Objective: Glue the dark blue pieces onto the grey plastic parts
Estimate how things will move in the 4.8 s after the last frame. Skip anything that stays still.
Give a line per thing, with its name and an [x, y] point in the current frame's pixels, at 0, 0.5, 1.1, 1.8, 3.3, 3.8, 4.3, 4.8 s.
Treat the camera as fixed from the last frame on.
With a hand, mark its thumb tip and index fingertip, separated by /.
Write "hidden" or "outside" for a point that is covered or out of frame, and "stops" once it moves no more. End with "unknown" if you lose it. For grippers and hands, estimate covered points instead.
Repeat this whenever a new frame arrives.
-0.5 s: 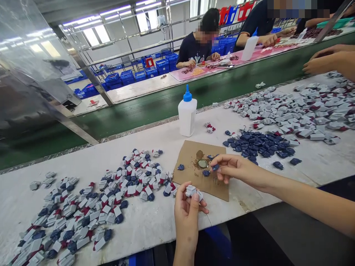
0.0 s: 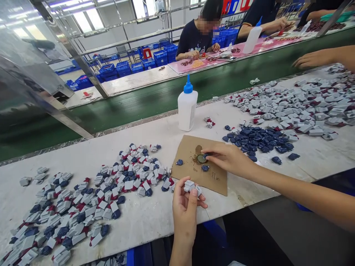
grey plastic part: [192, 188] [187, 188] [186, 189] [188, 188] hidden hidden hidden [149, 198]
dark blue plastic piece: [205, 156] [200, 159] [194, 188] [198, 183] hidden hidden hidden [152, 204]
grey plastic part: [202, 91] [202, 91] [202, 91] [202, 91] [202, 91] [144, 106] [157, 167] [177, 189]
left hand: [195, 187]/[189, 179] [191, 188]/[184, 182] [192, 190]/[185, 183] [193, 189]/[185, 182] [139, 131]/[126, 116] [137, 117]/[135, 119] [154, 164]/[158, 168] [185, 194]/[185, 191]
right hand: [208, 156]/[201, 153] [204, 162]/[198, 159] [198, 189]/[193, 187] [205, 175]/[186, 165] unknown

